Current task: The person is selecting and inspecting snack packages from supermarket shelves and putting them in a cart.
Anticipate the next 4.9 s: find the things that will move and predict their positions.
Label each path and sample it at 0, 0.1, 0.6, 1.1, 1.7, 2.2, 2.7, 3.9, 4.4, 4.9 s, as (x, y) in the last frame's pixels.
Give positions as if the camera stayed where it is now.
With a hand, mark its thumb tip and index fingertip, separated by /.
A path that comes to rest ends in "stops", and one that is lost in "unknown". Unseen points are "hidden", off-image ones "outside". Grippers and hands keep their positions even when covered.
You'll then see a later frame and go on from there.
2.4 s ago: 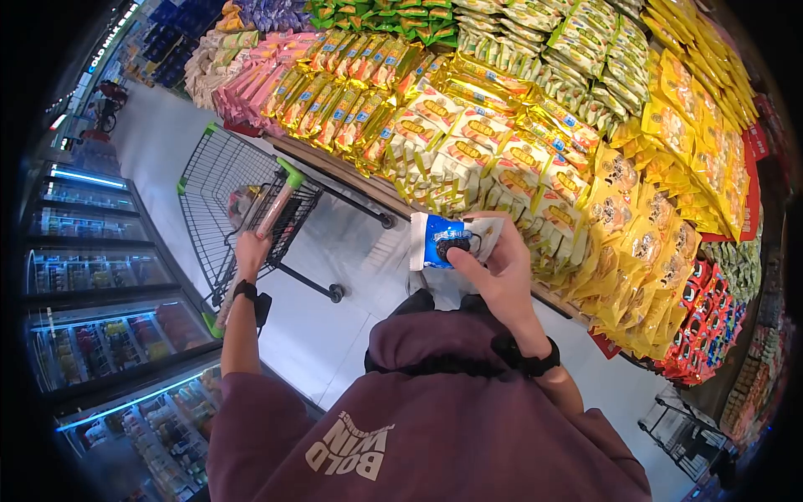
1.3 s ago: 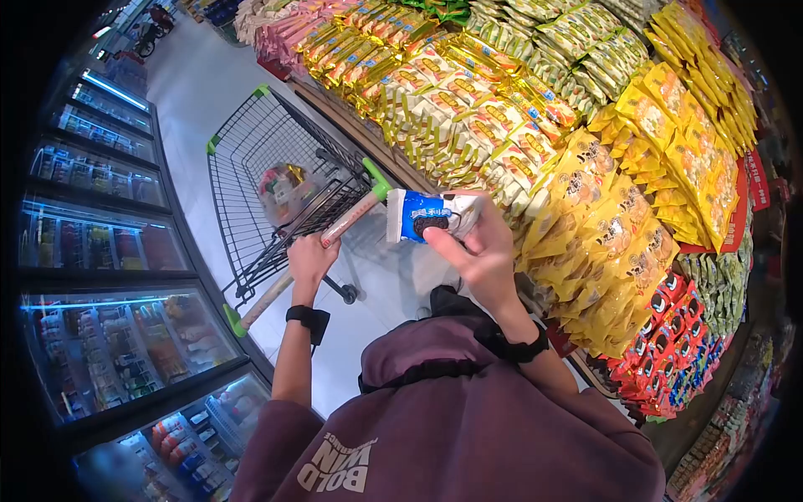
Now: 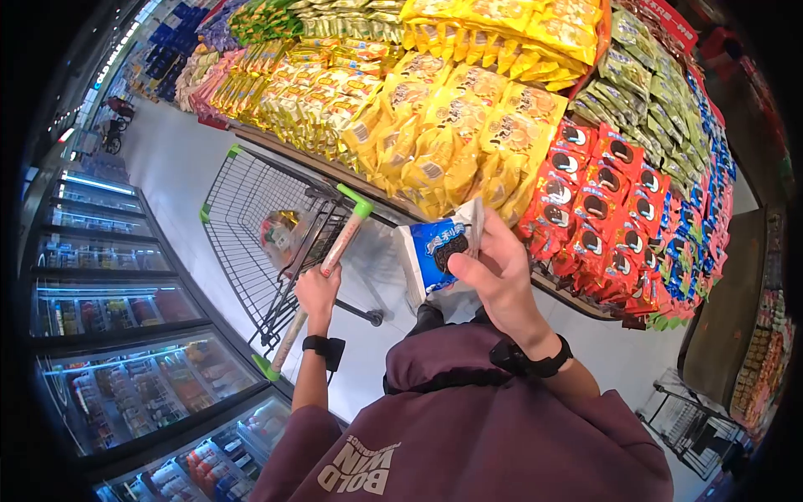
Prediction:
blue and white Oreo packet: (442, 251) (479, 256) (566, 280) (561, 361) (612, 398) (685, 343) (720, 303) (724, 314) (731, 313) (752, 255)
shopping cart with green corners: (279, 245) (288, 242) (333, 271) (367, 302) (389, 327) (453, 319) stops
left hand: (336, 265)/(324, 272) (347, 267)/(333, 276) (397, 289)/(378, 299) (435, 321)/(418, 327) (458, 336)/(437, 337) (667, 357)/(663, 341) (718, 317)/(717, 299) (716, 349)/(730, 338) (729, 318)/(724, 294) (752, 260)/(745, 231)
right hand: (444, 259)/(451, 213) (494, 260)/(487, 216) (573, 295)/(567, 248) (564, 372)/(564, 346) (612, 408)/(615, 387) (692, 357)/(694, 332) (725, 298)/(722, 292) (725, 320)/(722, 299) (730, 325)/(741, 317) (756, 249)/(755, 241)

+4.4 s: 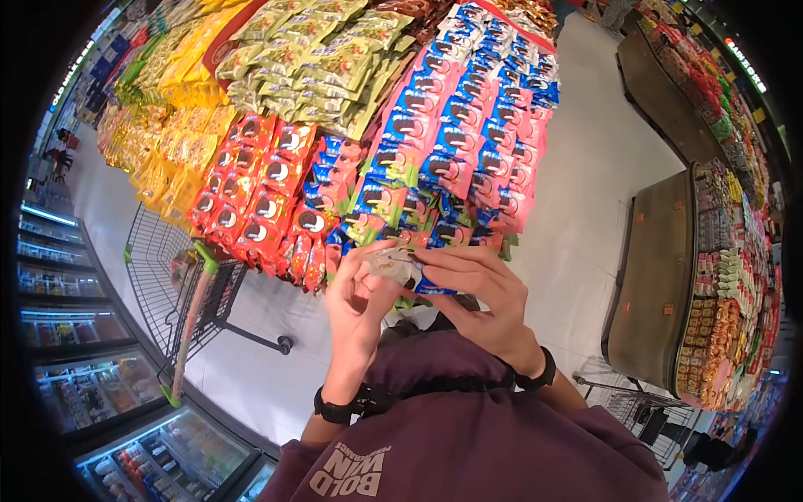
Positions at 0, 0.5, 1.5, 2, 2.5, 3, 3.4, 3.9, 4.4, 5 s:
blue and white Oreo packet: (408, 270) (522, 189) (540, 151) (485, 63) (475, 68) (480, 68) (477, 70) (478, 67) (475, 70) (482, 63)
left hand: (393, 277)/(388, 240) (544, 181)/(512, 141) (559, 146)/(536, 131) (487, 46)/(475, 44) (471, 48)/(466, 42) (477, 44)/(468, 40) (472, 54)/(465, 50) (470, 49)/(457, 45) (465, 51)/(455, 50) (494, 65)/(483, 47)
right hand: (430, 293)/(428, 273) (563, 163)/(561, 153) (570, 134)/(567, 130) (525, 53)/(523, 51) (508, 60)/(513, 59) (490, 38)/(489, 37) (480, 42)/(482, 47) (485, 39)/(483, 42) (475, 41)/(473, 42) (502, 59)/(491, 42)

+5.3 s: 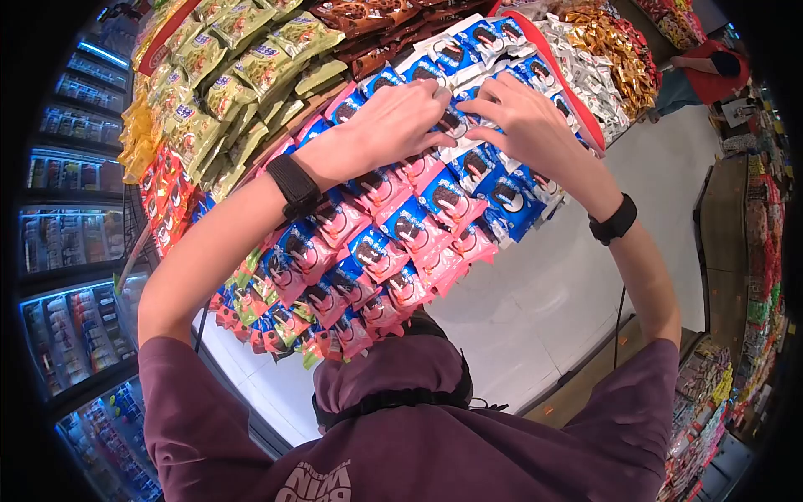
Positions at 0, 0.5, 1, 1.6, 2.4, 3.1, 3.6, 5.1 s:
blue and white Oreo packet: (453, 123) (466, 130) (475, 119) (486, 105) stops
left hand: (448, 142)/(444, 102) (460, 144)/(479, 102) (474, 150)/(488, 111) (496, 41)/(500, 25) (505, 38)/(505, 27) (505, 13)/(506, 4) (506, 7)/(508, 7) (560, 227)/(581, 190)
right hand: (477, 140)/(475, 112) (494, 127)/(492, 99) (520, 110)/(515, 91) (509, 45)/(506, 59) (546, 54)/(542, 67) (543, 49)/(536, 62) (540, 54)/(536, 66) (593, 175)/(594, 157)

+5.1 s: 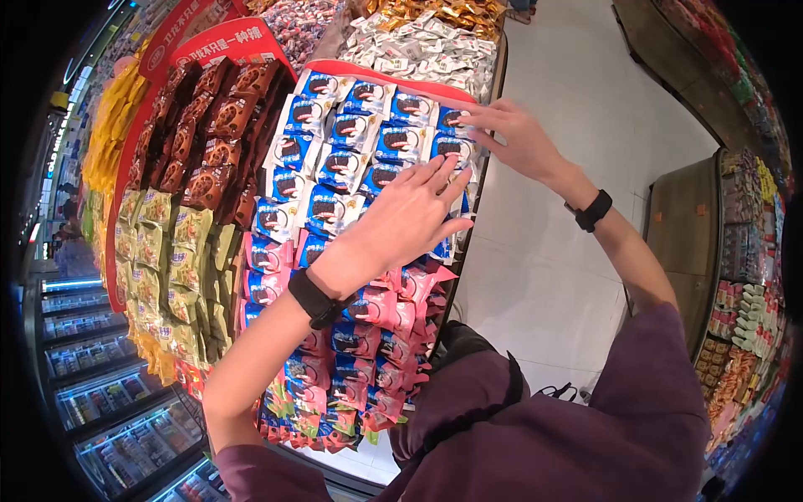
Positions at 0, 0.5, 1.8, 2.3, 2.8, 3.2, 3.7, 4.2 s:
shopping cart with green corners: hidden hidden (195, 389) (195, 389) (177, 391) (172, 395) (187, 372) (187, 372)
left hand: (467, 219)/(464, 170) (484, 188)/(468, 143) (253, 491)/(244, 485) (218, 458)/(202, 451) (207, 453)/(203, 446) (183, 408)/(184, 405) (209, 374)/(205, 369) (193, 368)/(198, 374)
right hand: (476, 136)/(463, 121) (484, 136)/(474, 116) (296, 481)/(290, 484) (216, 463)/(204, 459) (206, 427)/(199, 424) (192, 420)/(194, 417) (202, 358)/(204, 350) (194, 350)/(197, 345)

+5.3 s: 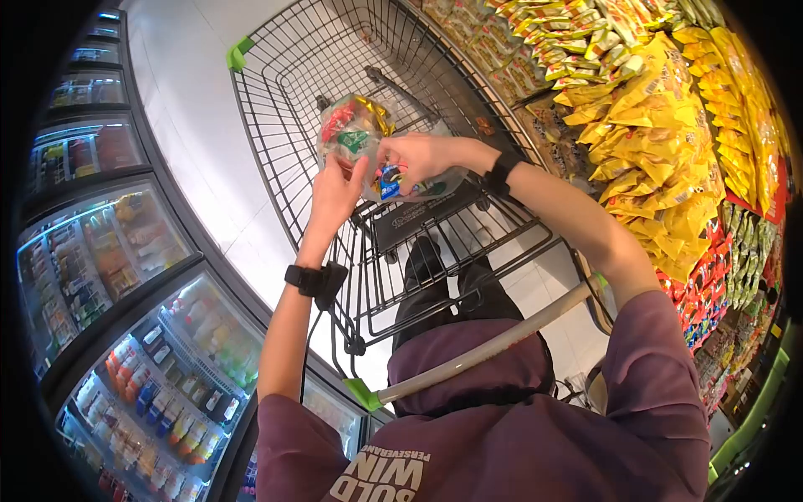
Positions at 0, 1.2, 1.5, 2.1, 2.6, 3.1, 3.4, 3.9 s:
blue, pink and green Oreo packet: (390, 181) (704, 306) (723, 324) (708, 358) (713, 364) (699, 372) (687, 380) (675, 388)
left hand: (371, 164)/(352, 169) (706, 292)/(699, 284) (726, 312)/(722, 304) (698, 351)/(712, 353) (706, 361)/(718, 337) (691, 372)/(697, 362) (690, 385)/(693, 381) (687, 386)/(682, 382)
right hand: (404, 193)/(387, 160) (720, 302)/(711, 302) (725, 337)/(727, 318) (706, 359)/(718, 358) (709, 383)/(730, 356) (692, 385)/(705, 371) (692, 377)/(680, 373) (692, 381)/(682, 372)

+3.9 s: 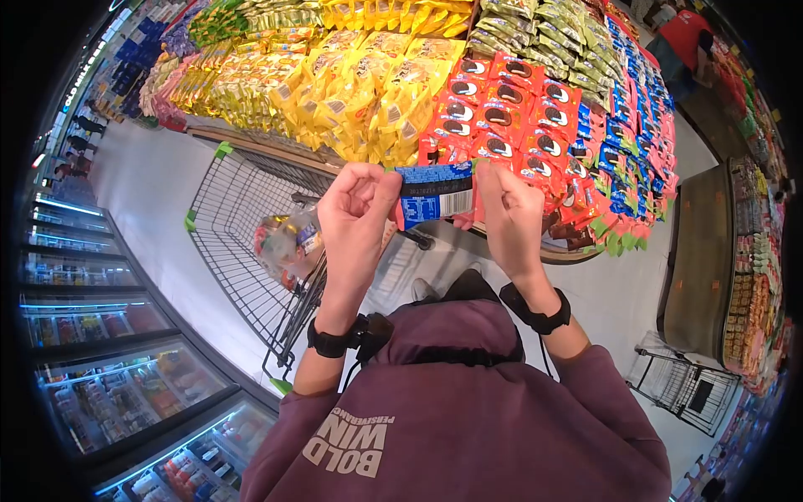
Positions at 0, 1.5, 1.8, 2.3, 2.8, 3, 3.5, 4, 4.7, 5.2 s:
blue, pink and green Oreo packet: (435, 195) (650, 183) (649, 192) (624, 190) (635, 181) (650, 185) (650, 178) (642, 173) (661, 169) (651, 176)
left hand: (393, 175)/(392, 179) (609, 198)/(618, 185) (642, 193)/(635, 166) (623, 192)/(617, 170) (632, 184)/(626, 162) (644, 191)/(638, 167) (647, 203)/(648, 175) (643, 214)/(644, 181) (656, 173)/(644, 158) (637, 160)/(636, 162)
right hand: (478, 168)/(461, 178) (651, 189)/(653, 169) (651, 203)/(648, 181) (629, 175)/(628, 156) (652, 168)/(643, 164) (664, 191)/(652, 185) (656, 182)/(652, 176) (649, 175)/(649, 170) (672, 181)/(674, 174) (664, 180)/(660, 179)

